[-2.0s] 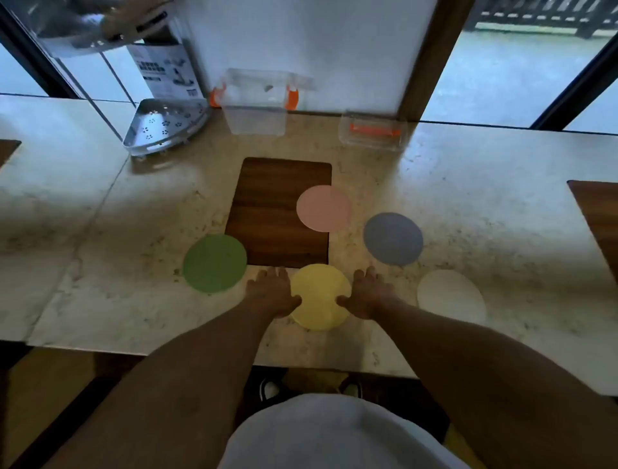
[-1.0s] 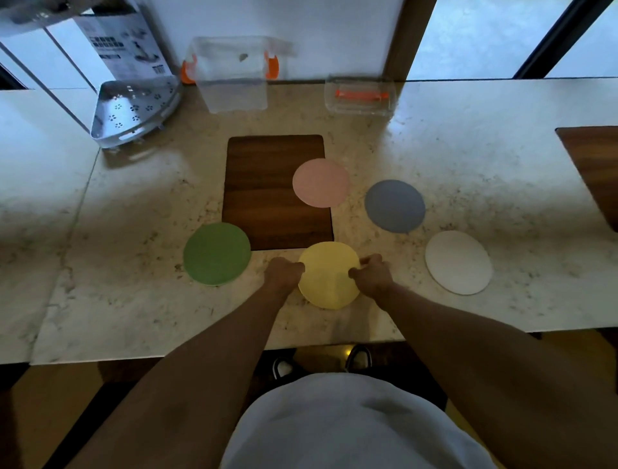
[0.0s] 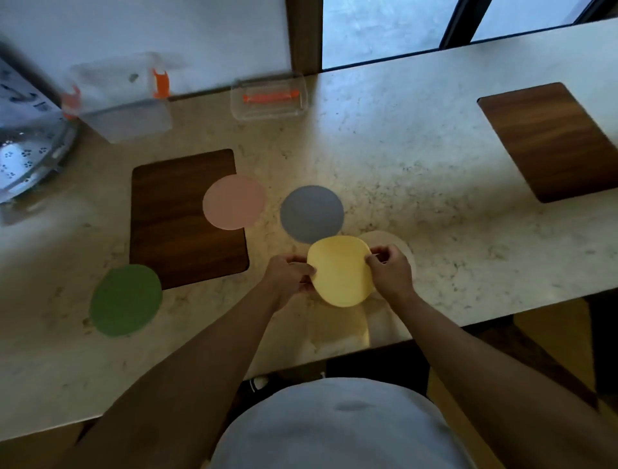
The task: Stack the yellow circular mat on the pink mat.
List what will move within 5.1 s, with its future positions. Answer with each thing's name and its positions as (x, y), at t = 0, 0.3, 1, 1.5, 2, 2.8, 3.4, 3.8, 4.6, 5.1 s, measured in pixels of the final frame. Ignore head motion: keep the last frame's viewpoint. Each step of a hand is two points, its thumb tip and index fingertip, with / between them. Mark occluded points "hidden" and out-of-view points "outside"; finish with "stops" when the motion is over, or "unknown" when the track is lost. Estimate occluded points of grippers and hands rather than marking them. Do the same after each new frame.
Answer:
yellow round mat: (341, 271) (369, 266) (379, 262) (380, 262) (381, 263) (357, 248) (311, 213) stops
left hand: (315, 273)/(312, 266) (344, 276)/(340, 268) (353, 271)/(353, 266) (348, 272)/(354, 269) (349, 273)/(356, 274) (330, 244)/(333, 238) (283, 218)/(282, 214) (281, 220)/(281, 213) (281, 222)/(281, 225) (286, 218)/(283, 217)
right hand: (368, 254)/(371, 253) (400, 249)/(401, 248) (411, 248)/(412, 247) (410, 249)/(411, 247) (413, 253)/(412, 253) (385, 239)/(385, 235) (338, 201)/(338, 197) stops

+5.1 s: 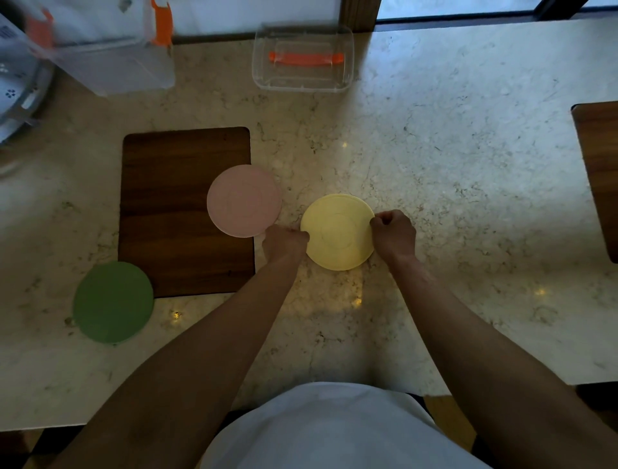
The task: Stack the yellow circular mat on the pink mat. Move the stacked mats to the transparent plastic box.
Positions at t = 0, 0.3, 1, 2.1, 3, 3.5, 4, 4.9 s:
yellow round mat: (338, 231) (333, 236) (247, 200) (243, 202) (239, 211) (216, 269) (141, 295) (112, 305)
left hand: (306, 237)/(303, 235) (307, 236)/(300, 230) (210, 201)/(210, 198) (206, 205)/(204, 202) (206, 201)/(203, 203) (175, 263)/(176, 269) (93, 306)/(99, 301) (70, 318)/(74, 307)
right hand: (376, 221)/(374, 218) (369, 223)/(370, 215) (280, 184)/(275, 178) (279, 189)/(275, 186) (270, 196)/(269, 189) (246, 247)/(246, 238) (170, 275)/(179, 266) (151, 288)/(158, 281)

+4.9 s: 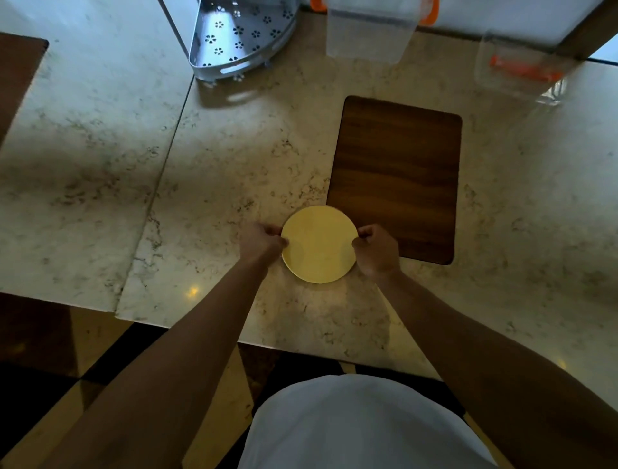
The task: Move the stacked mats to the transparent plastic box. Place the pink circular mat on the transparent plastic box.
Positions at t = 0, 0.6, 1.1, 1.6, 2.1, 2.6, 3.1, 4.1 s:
yellow round mat: (319, 244) (317, 242) (317, 242) (318, 244) (375, 224) (510, 134) (502, 139) outside
left hand: (286, 245)/(287, 236) (282, 240)/(285, 237) (290, 233)/(284, 237) (298, 222)/(290, 228) (365, 198)/(352, 198) (482, 127)/(473, 120) (478, 140)/(471, 127) outside
right hand: (357, 237)/(359, 234) (356, 232)/(354, 234) (354, 229)/(355, 243) (347, 227)/(350, 242) (413, 214)/(411, 223) (552, 139)/(547, 136) (538, 147)/(535, 141) outside

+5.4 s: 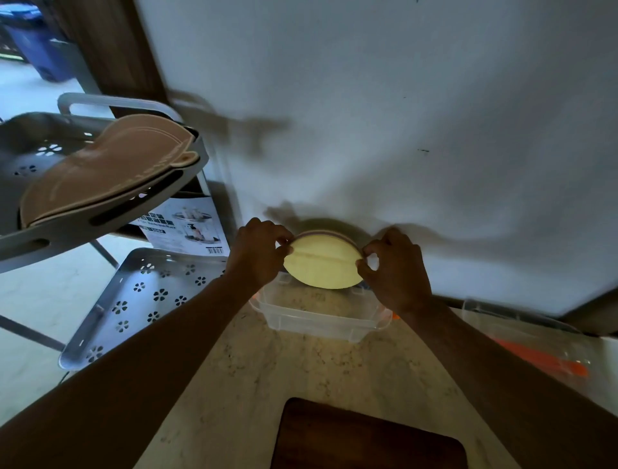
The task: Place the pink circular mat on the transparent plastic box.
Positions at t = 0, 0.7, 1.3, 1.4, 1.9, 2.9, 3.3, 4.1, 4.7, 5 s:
yellow round mat: (324, 260) (324, 257) (324, 257) (324, 259) (325, 257) (327, 258) (324, 259) (324, 263) (312, 275) (312, 275)
left hand: (291, 243)/(293, 238) (293, 236)/(292, 234) (301, 246)/(298, 229) (300, 246)/(298, 234) (301, 240)/(300, 231) (309, 248)/(304, 227) (299, 244)/(299, 232) (300, 241)/(300, 230) (293, 252)/(288, 220) (271, 282)/(264, 226)
right hand: (360, 263)/(366, 255) (360, 253)/(364, 248) (353, 252)/(358, 243) (353, 252)/(357, 244) (353, 252)/(358, 247) (351, 253)/(358, 240) (350, 253)/(356, 245) (355, 252)/(356, 245) (349, 271)/(358, 241) (330, 321)/(347, 258)

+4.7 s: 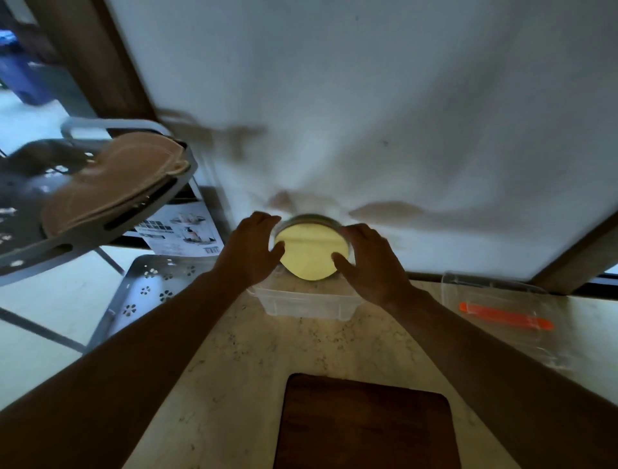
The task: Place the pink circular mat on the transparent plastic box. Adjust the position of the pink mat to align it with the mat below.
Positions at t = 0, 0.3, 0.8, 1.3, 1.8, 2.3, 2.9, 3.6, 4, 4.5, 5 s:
pink "Exquisite" mat with hanging loop: (116, 181) (116, 181) (116, 181) (116, 181) (125, 170) (103, 157) (115, 129) (243, 176) (301, 226) (306, 256) (310, 258)
left hand: (282, 245)/(277, 218) (264, 268)/(254, 223) (120, 329)/(122, 242) outside (94, 217)/(111, 201) (70, 203)/(87, 195) outside (89, 87)/(100, 101) (231, 196)/(240, 199) (269, 245)/(270, 242) (275, 239)/(278, 240)
right hand: (332, 256)/(338, 230) (315, 295)/(326, 243) (224, 318)/(273, 224) (38, 256)/(109, 286) (129, 180)/(145, 212) (111, 154)/(127, 172) outside (301, 83)/(291, 68) (330, 186)/(335, 181) (324, 238)/(325, 231) (324, 234)/(327, 229)

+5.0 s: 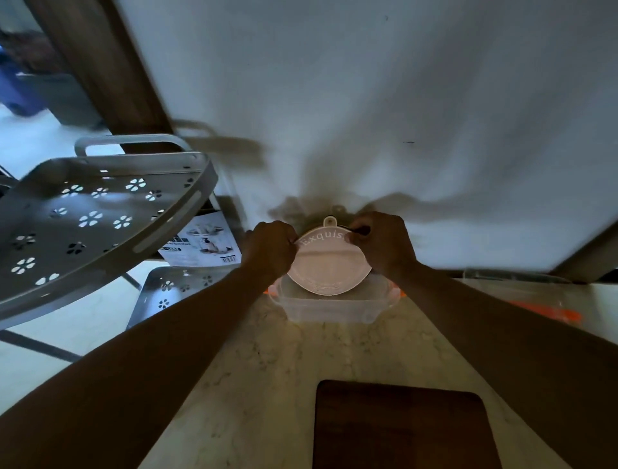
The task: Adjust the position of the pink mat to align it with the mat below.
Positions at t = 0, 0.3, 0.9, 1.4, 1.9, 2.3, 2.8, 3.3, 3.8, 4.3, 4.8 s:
left hand: (293, 243)/(296, 244) (297, 234)/(298, 234) (302, 241)/(300, 224) (309, 240)/(306, 232) (305, 238)/(304, 235) (308, 251)/(307, 240) (304, 251)/(304, 242) (303, 253)/(301, 244) (301, 246)/(302, 239) (300, 240)/(300, 234) (304, 237)/(301, 232)
right hand: (345, 235)/(347, 230) (346, 230)/(347, 226) (353, 239)/(361, 233) (353, 243)/(360, 235) (354, 241)/(353, 236) (356, 243)/(357, 237) (359, 255)/(358, 243) (356, 251)/(354, 240) (358, 245)/(356, 237) (357, 238)/(357, 229) (357, 240)/(357, 228)

